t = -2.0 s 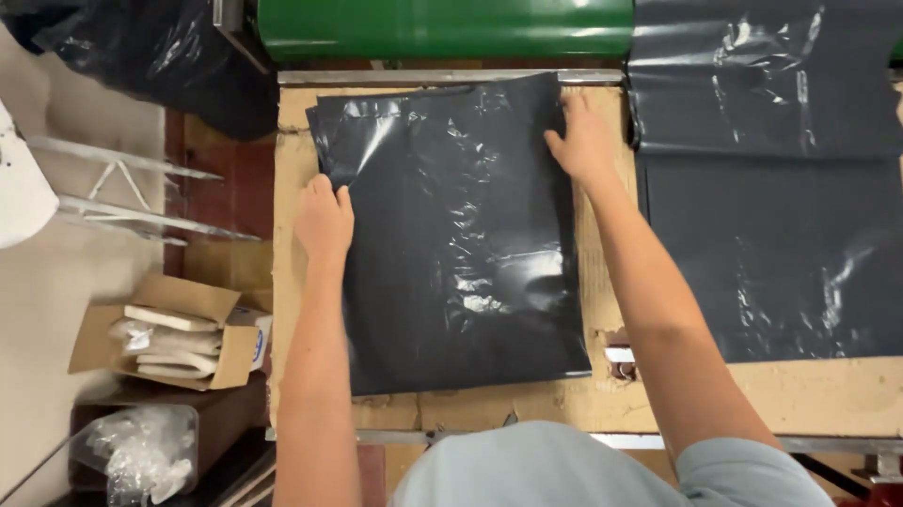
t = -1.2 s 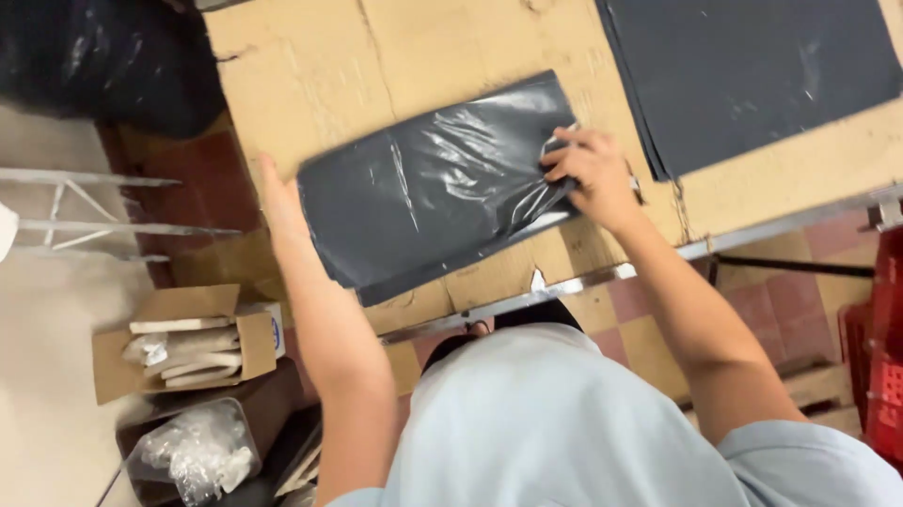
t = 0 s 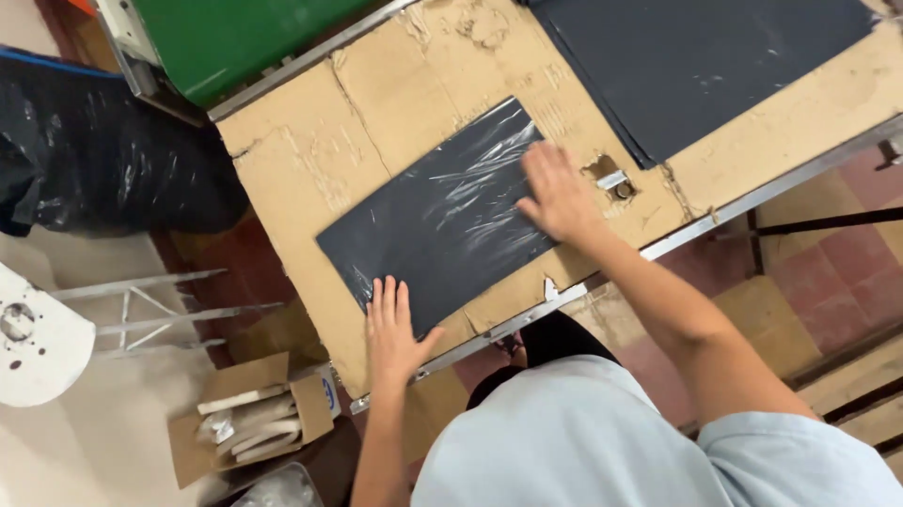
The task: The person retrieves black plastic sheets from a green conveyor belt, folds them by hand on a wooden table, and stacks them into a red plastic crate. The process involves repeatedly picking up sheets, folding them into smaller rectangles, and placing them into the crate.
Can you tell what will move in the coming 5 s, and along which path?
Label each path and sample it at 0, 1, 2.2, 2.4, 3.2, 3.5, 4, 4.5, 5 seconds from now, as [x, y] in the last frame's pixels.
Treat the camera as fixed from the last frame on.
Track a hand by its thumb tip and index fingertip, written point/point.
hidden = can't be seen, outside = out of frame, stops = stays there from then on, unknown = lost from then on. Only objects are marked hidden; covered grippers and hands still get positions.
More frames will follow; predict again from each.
black plastic sheet: [440, 218] [446, 246] [438, 249] stops
black plastic sheet: [691, 63] [691, 63] outside outside [674, 17] outside [736, 32] [728, 78] [725, 77]
left hand: [443, 330]/[404, 288] [419, 246]/[384, 243] [665, 163]/[692, 121] [776, 262]/[795, 219] [537, 76]/[523, 82] [540, 68]/[523, 68] [513, 38]/[551, 54] [596, 87]/[567, 68] [651, 182]/[616, 136]
right hand: [506, 216]/[505, 171] [658, 174]/[650, 166] outside outside outside outside outside [768, 105]/[763, 75] [719, 84]/[735, 23]

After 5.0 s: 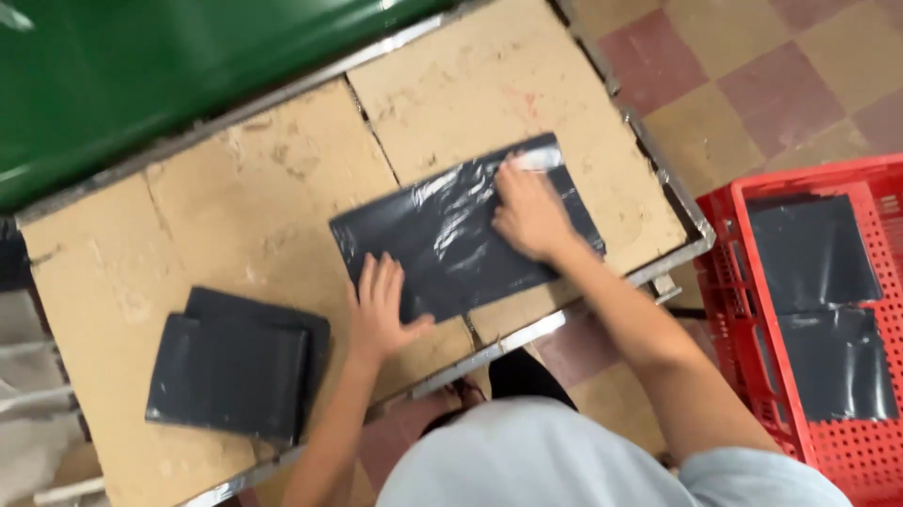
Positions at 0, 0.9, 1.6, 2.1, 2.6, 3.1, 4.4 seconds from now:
black plastic sheet: [237, 366] [237, 366] [237, 366] [251, 343] hidden hidden [743, 348]
black plastic sheet: [463, 232] [524, 221] [459, 237] [347, 321] [171, 378] [186, 368] [900, 358]
left hand: [431, 309]/[398, 264] [465, 204]/[439, 201] [386, 234]/[368, 225] [173, 335]/[167, 325] [105, 362]/[130, 348] [180, 353]/[126, 337] [668, 349]/[672, 340]
right hand: [495, 220]/[499, 172] [557, 257]/[558, 273] [517, 206]/[516, 193] [403, 277]/[410, 278] [215, 329]/[221, 320] [254, 465]/[210, 444] [875, 385]/[865, 383]

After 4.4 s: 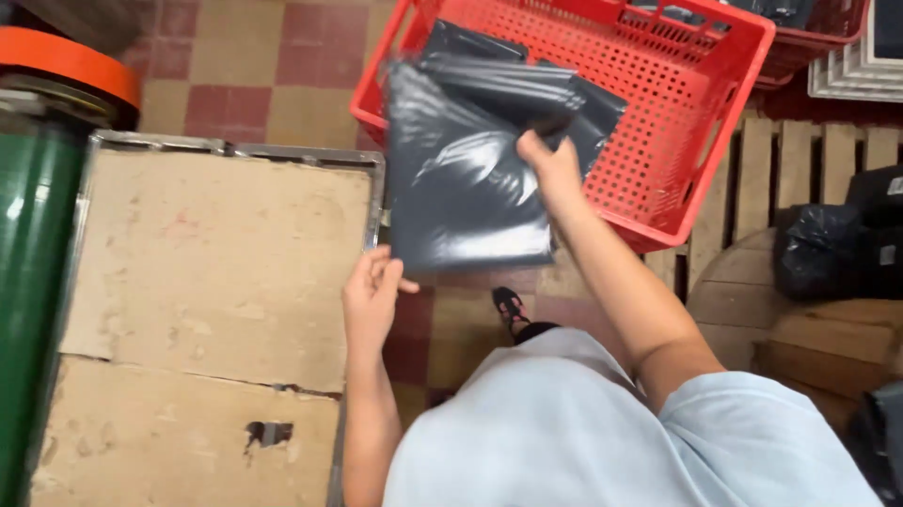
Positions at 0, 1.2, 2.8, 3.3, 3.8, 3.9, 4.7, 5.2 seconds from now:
black plastic sheet: [494, 113] [558, 123] [533, 223] hidden hidden hidden hidden hidden
left hand: [391, 270]/[391, 259] [529, 179]/[525, 190] unknown
right hand: [520, 135]/[528, 133] [563, 128]/[583, 146] [287, 406]/[275, 377] [287, 402]/[292, 373] [176, 342]/[158, 366] [187, 333]/[167, 353] [59, 316]/[62, 336] [48, 325]/[70, 320]

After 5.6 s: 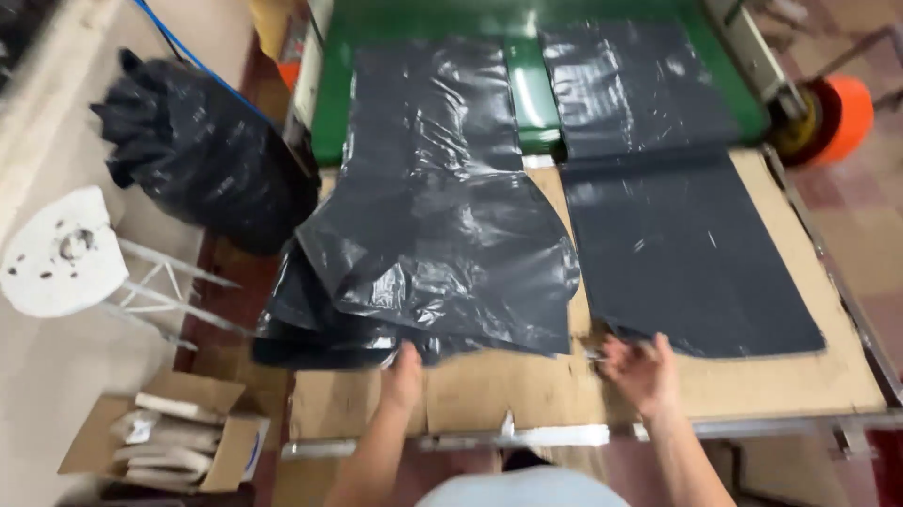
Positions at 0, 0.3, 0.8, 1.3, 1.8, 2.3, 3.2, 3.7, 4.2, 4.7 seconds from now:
black plastic sheet: [426, 218] [434, 305] [445, 386] [434, 309] [441, 261] [438, 271] [438, 312] [440, 316] [455, 331] [485, 337]
black plastic sheet: [670, 197] [675, 232] stops
left hand: [424, 357]/[418, 349] [338, 422]/[338, 402] [341, 484]/[348, 483] [322, 284]/[316, 275] [354, 233]/[344, 234] [411, 222]/[407, 226] [432, 300]/[416, 269] [402, 355]/[375, 319] [395, 432]/[390, 428] [412, 320]/[404, 332]
right hand: [654, 335]/[626, 343] [570, 417]/[549, 418] [587, 442]/[614, 386] [647, 250]/[579, 264] [496, 181]/[508, 167] [481, 187]/[483, 177] [433, 297]/[436, 268] [468, 302]/[483, 272] [439, 428]/[432, 371] [514, 370]/[508, 374]

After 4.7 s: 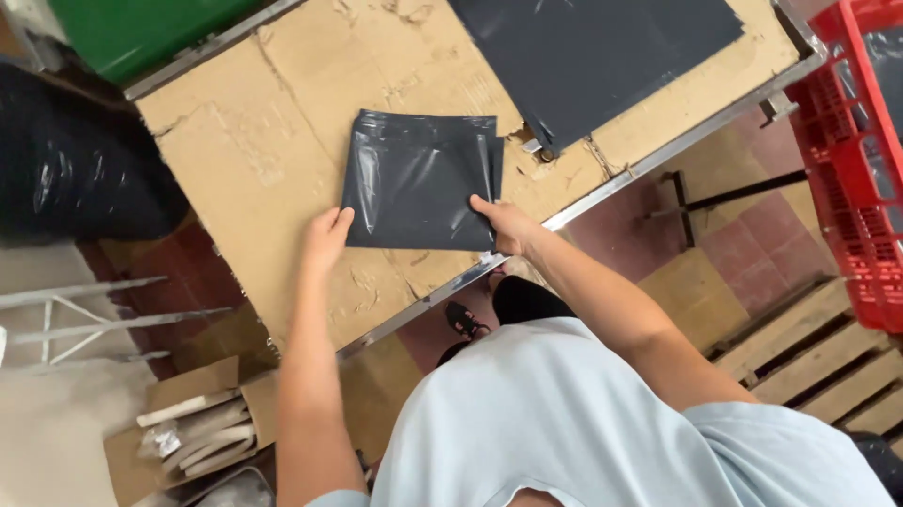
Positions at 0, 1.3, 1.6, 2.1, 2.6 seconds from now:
black plastic sheet: [423, 180] [362, 216] stops
black plastic sheet: [600, 56] outside outside outside outside
left hand: [341, 202]/[342, 220] [607, 97]/[571, 66] [559, 98]/[560, 71] [704, 235]/[698, 206] outside
right hand: [466, 196]/[463, 204] outside outside outside outside

